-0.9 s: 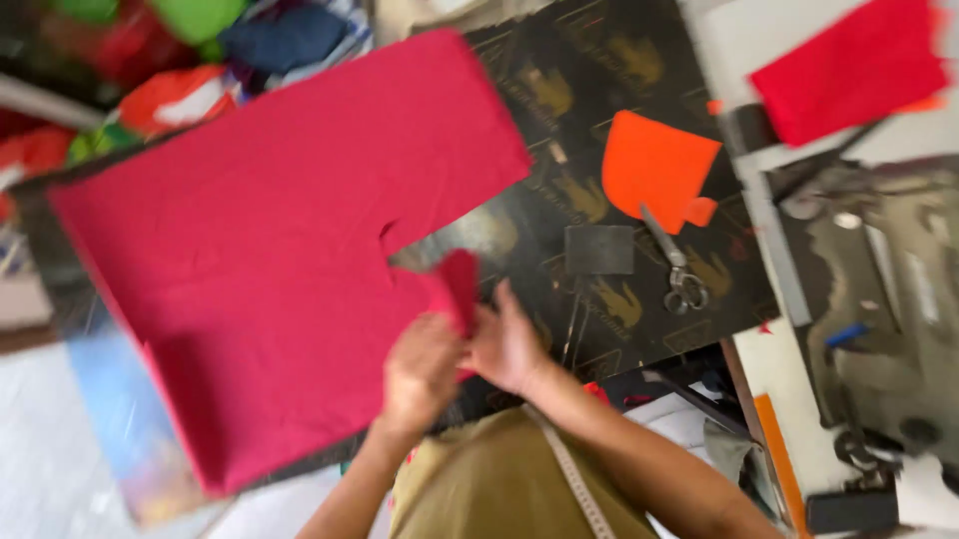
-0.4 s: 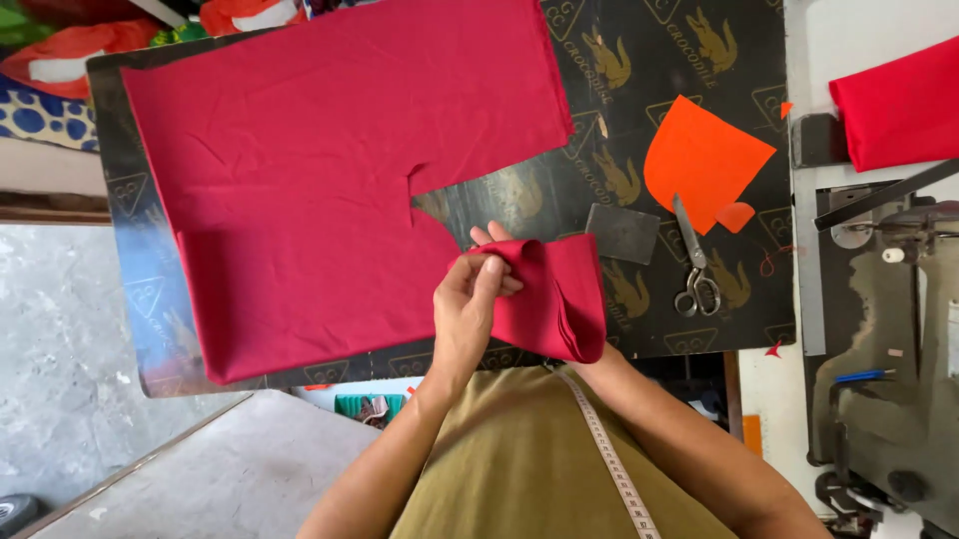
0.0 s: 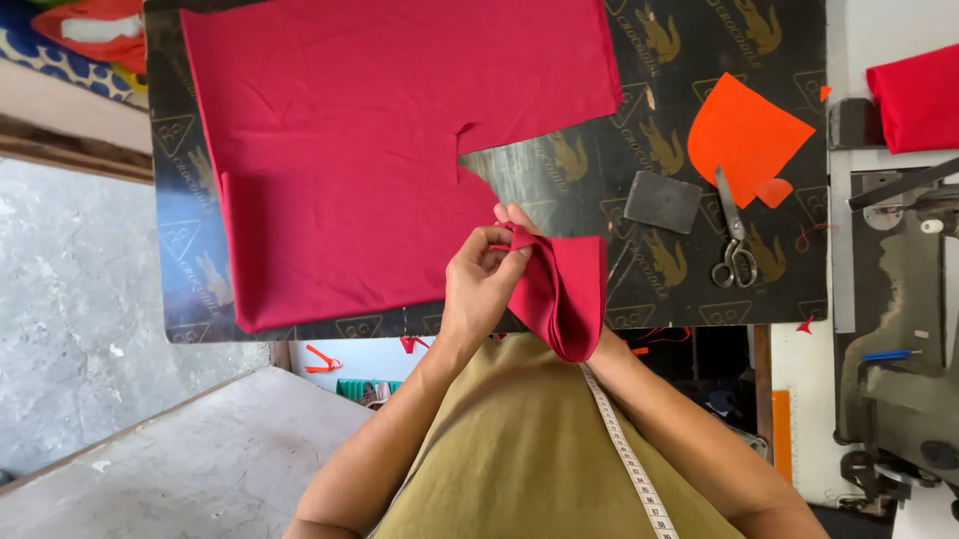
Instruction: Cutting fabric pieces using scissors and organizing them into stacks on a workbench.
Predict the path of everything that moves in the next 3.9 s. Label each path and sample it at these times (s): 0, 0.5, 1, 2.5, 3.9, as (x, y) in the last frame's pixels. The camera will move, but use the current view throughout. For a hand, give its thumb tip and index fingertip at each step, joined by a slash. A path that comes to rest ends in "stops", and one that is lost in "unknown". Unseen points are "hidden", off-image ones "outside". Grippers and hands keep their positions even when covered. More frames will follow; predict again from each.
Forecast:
small folded crimson fabric piece: (560, 290) (521, 303) (432, 246) (442, 295) (887, 31)
left hand: (523, 248)/(515, 241) (465, 276)/(471, 275) (366, 275)/(366, 275) (376, 343)/(365, 309) (474, 156)/(439, 135)
right hand: (530, 242)/(513, 207) (525, 248)/(488, 227) (495, 281)/(499, 255) (510, 328)/(503, 311) (914, 72)/outside

